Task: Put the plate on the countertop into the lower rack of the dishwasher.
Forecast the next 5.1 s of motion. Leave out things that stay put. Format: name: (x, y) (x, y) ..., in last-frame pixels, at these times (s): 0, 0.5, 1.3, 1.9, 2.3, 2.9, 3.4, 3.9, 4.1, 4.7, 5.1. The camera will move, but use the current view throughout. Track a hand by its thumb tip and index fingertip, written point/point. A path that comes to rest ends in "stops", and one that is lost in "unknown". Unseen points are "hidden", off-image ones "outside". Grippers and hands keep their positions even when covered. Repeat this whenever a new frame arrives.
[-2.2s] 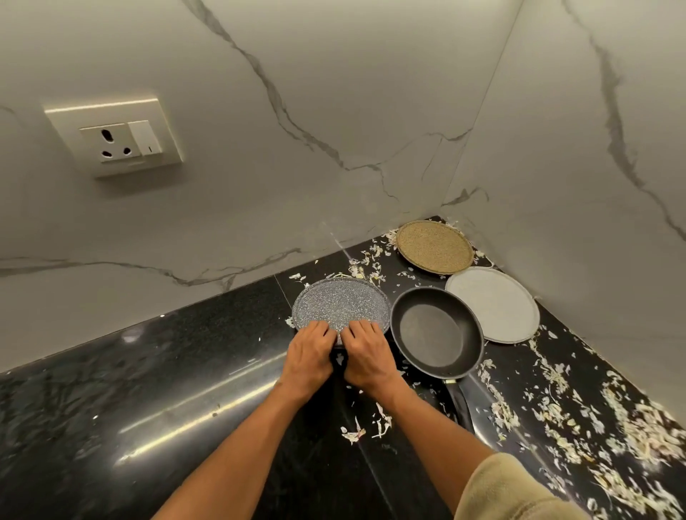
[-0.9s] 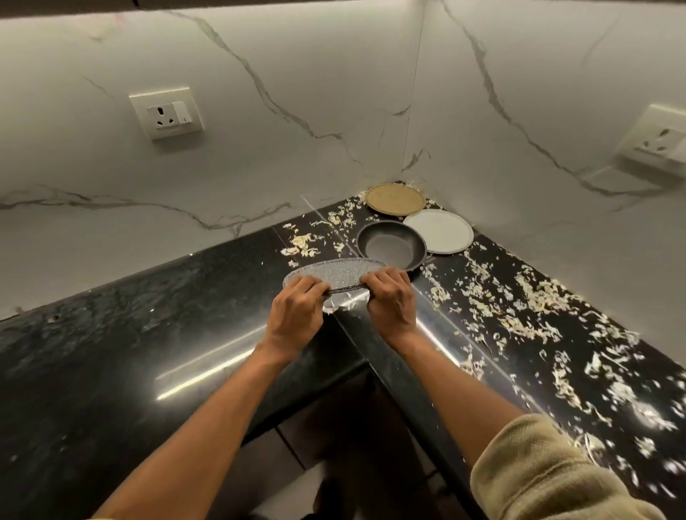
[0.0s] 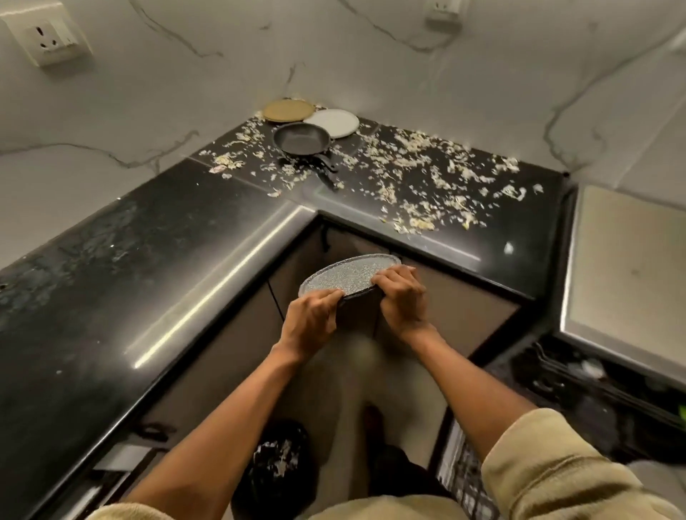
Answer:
gray speckled plate: (349, 276) (432, 412) outside outside outside outside outside outside outside (655, 508) (646, 509)
left hand: (336, 307)/(343, 303) (406, 448)/(426, 442) outside outside outside outside outside outside outside outside outside
right hand: (392, 296)/(377, 290) (482, 455)/(468, 444) outside outside outside outside outside outside outside outside/(684, 504) outside/(678, 507)

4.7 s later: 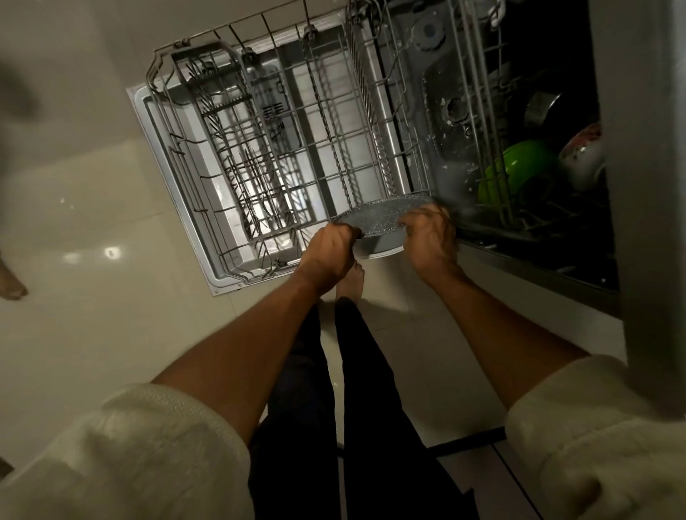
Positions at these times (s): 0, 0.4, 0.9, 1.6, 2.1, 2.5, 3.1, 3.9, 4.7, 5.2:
left hand: (347, 246)/(356, 242) (343, 254)/(350, 243) (334, 257)/(329, 209) outside outside unknown
right hand: (420, 233)/(402, 220) (409, 233)/(397, 224) (360, 250)/(362, 211) outside outside unknown

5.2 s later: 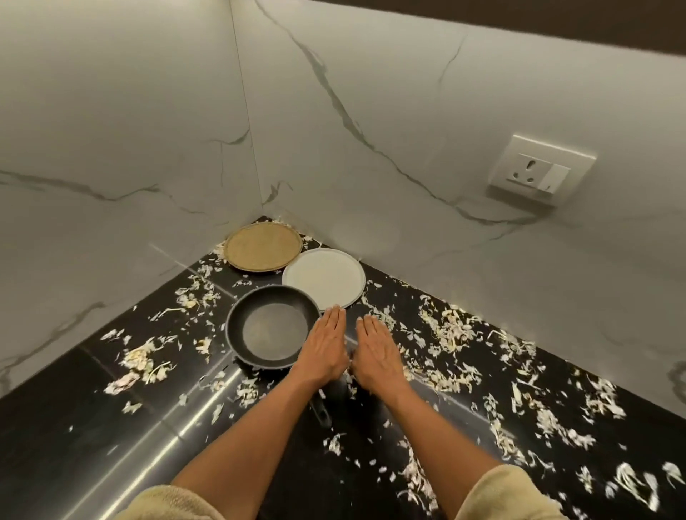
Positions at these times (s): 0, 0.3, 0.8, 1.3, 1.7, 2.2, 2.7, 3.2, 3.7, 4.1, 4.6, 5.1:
white plate: (324, 279) (324, 279) (325, 274) (330, 271) (331, 263) (367, 280) (407, 360) (454, 492) outside outside hidden hidden
left hand: (343, 339)/(339, 304) (346, 320)/(341, 292) (332, 311)/(338, 305) (331, 305)/(341, 288) (328, 282)/(341, 278) (346, 296)/(366, 289) (388, 421)/(417, 402) outside outside outside unknown
right hand: (355, 339)/(362, 310) (352, 314)/(354, 288) (347, 309)/(343, 303) (351, 297)/(348, 289) (355, 275)/(353, 275) (387, 298)/(374, 292) (436, 407)/(428, 401) outside outside unknown

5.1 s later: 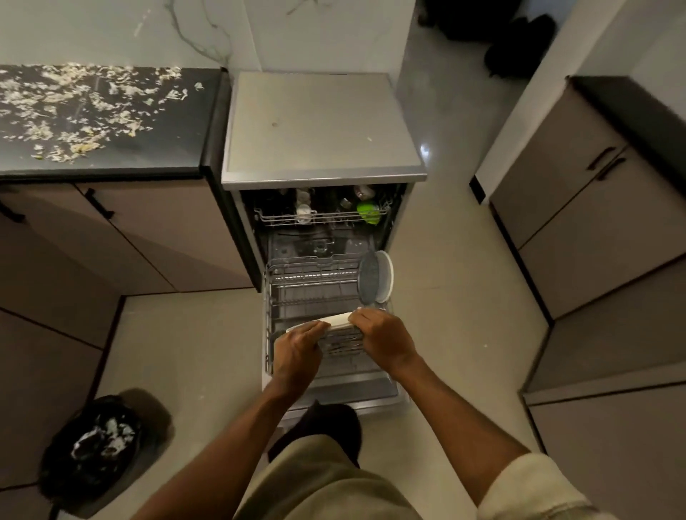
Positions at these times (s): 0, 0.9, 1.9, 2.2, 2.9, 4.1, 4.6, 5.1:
white plate: (333, 322) (430, 236) (395, 227) (386, 239) (369, 254) (368, 258) (366, 257) (365, 263)
left hand: (313, 340)/(330, 324) (419, 268)/(420, 259) (403, 250)/(400, 249) (392, 260)/(393, 261) (374, 272)/(377, 273) (376, 278)/(375, 275) (373, 278)/(371, 275) (373, 282)/(370, 279)
right hand: (368, 332)/(357, 324) (442, 243)/(433, 251) (410, 225)/(398, 231) (399, 236)/(388, 241) (382, 252)/(373, 256) (381, 256)/(373, 260) (377, 254)/(369, 258) (378, 260)/(370, 264)

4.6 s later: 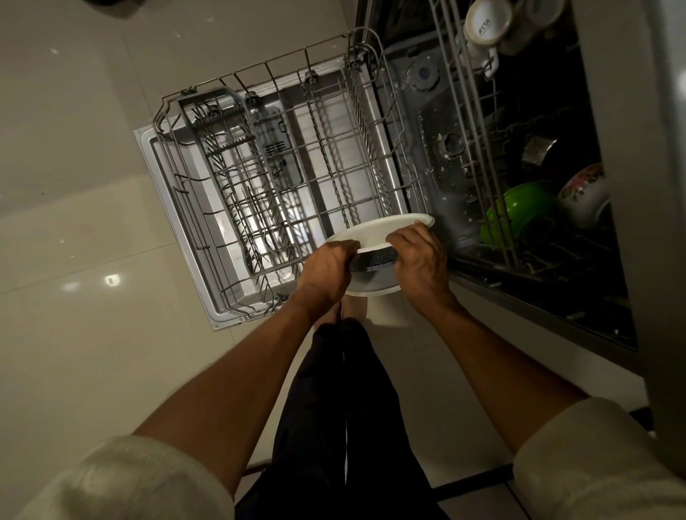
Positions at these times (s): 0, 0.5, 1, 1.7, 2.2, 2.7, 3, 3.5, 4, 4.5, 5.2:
left hand: (347, 257)/(357, 250) (339, 258)/(350, 251) (353, 257)/(365, 245) (323, 263)/(333, 248) (348, 259)/(348, 252) (340, 266)/(343, 265) (346, 269)/(355, 259) (341, 290)/(346, 254) (282, 305)/(269, 245) outside unknown
right hand: (407, 258)/(393, 241) (397, 262)/(383, 245) (415, 252)/(400, 239) (391, 257)/(376, 242) (396, 261)/(377, 237) (391, 262)/(380, 242) (407, 257)/(398, 245) (389, 268)/(390, 234) (296, 291)/(292, 235) outside unknown

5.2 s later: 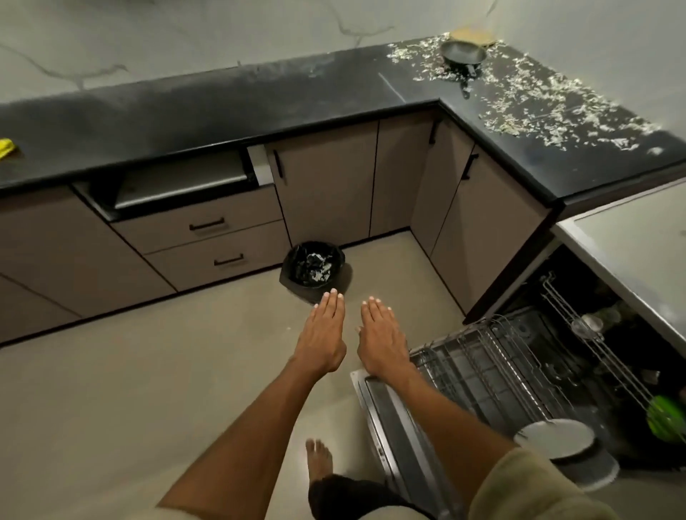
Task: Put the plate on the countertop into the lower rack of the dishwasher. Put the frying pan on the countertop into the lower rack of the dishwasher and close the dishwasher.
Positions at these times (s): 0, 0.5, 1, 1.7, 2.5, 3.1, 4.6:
tan speckled plate: (472, 36) (472, 36) (472, 36) (472, 36) (472, 36) (474, 34) (479, 3)
left hand: (332, 324)/(335, 285) (339, 208)/(353, 177) (366, 118)/(382, 93) (430, 63)/(442, 39) (449, 32)/(458, 17) (462, 31)/(469, 24) outside
right hand: (357, 320)/(365, 293) (365, 202)/(380, 184) (392, 108)/(410, 93) (454, 58)/(466, 40) (472, 29)/(482, 17) (479, 34)/(480, 36) outside

